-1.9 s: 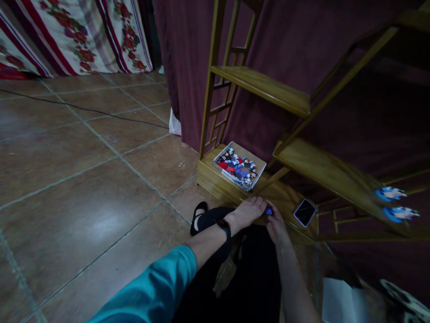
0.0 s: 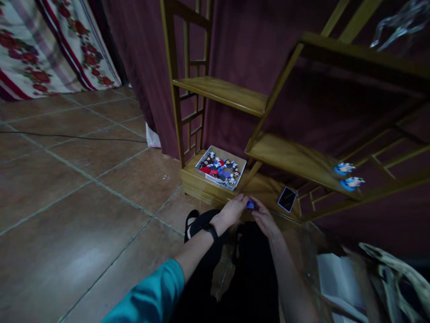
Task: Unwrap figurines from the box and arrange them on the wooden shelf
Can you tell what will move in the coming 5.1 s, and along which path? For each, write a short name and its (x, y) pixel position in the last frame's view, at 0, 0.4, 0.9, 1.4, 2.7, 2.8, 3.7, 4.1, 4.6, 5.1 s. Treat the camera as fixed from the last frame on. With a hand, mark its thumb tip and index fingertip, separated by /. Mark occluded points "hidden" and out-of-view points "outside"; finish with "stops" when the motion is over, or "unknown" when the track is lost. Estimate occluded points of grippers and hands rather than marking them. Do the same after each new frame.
left hand: (243, 208)/(251, 201) (247, 209)/(247, 201) (250, 205)/(248, 199) (255, 207)/(251, 203) (254, 209)/(252, 203) (253, 208)/(253, 202) (246, 203)/(245, 197) (247, 205)/(245, 198) (248, 208)/(246, 197) (249, 209)/(245, 201)
right hand: (252, 213)/(251, 198) (251, 209)/(249, 197) (250, 206)/(250, 198) (251, 209)/(249, 202) (253, 211)/(251, 202) (253, 210)/(251, 201) (247, 205)/(247, 197) stops

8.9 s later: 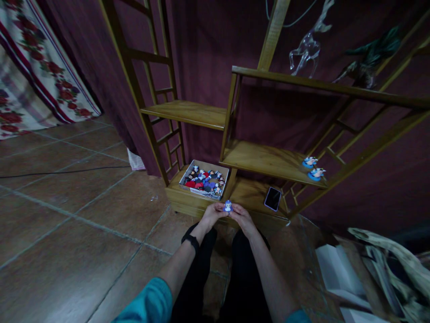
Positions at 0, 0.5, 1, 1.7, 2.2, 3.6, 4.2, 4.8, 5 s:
left hand: (230, 215)/(227, 209) (230, 214)/(227, 206) (229, 213)/(227, 204) (227, 209)/(227, 207) (226, 206)/(227, 208) (224, 207)/(223, 201) stops

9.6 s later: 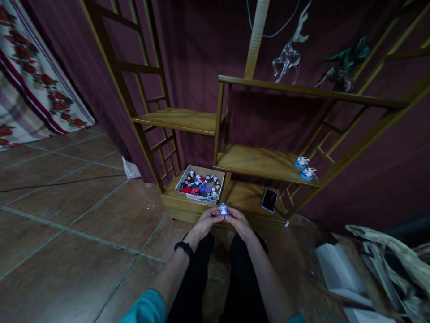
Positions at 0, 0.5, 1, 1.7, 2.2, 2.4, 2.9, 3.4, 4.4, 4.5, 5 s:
small purple and white figurine: (223, 210) (224, 211) (225, 211) (240, 209) (248, 209) (247, 209) (245, 213) (238, 220) (245, 213) (247, 212) (246, 206)
left hand: (224, 219)/(225, 211) (225, 219)/(226, 212) (228, 219)/(228, 211) (242, 217)/(241, 210) (252, 219)/(251, 209) (252, 219)/(249, 208) (247, 223)/(246, 207) (240, 231)/(237, 212) (247, 221)/(244, 205) (250, 221)/(247, 205) (251, 215)/(246, 202)
right hand: (226, 218)/(226, 209) (227, 218)/(227, 209) (229, 217)/(228, 209) (247, 217)/(246, 209) (255, 218)/(255, 209) (255, 218)/(254, 209) (253, 221)/(252, 209) (246, 230)/(246, 216) (252, 214)/(250, 208) (254, 213)/(252, 208) (256, 208)/(253, 203)

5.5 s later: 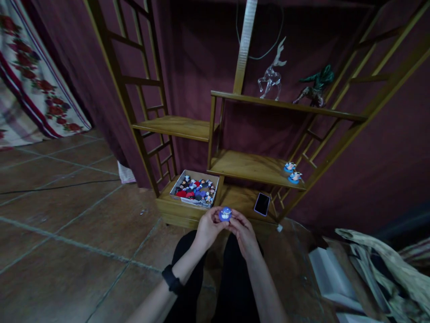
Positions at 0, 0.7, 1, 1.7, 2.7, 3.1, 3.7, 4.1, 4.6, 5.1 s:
small purple and white figurine: (225, 214) (220, 230) (222, 238) (232, 244) (230, 216) (228, 205) (216, 209) (213, 211) stops
left hand: (229, 223)/(225, 210) (221, 237)/(221, 222) (222, 244)/(222, 227) (232, 254)/(233, 235) (235, 225)/(233, 216) (229, 214)/(230, 206) (217, 217)/(218, 210) (214, 219)/(216, 212) stops
right hand: (234, 219)/(232, 212) (227, 234)/(228, 223) (232, 236)/(228, 228) (239, 241)/(234, 238) (237, 223)/(234, 215) (235, 212)/(233, 205) (220, 214)/(219, 209) (217, 216)/(217, 211) stops

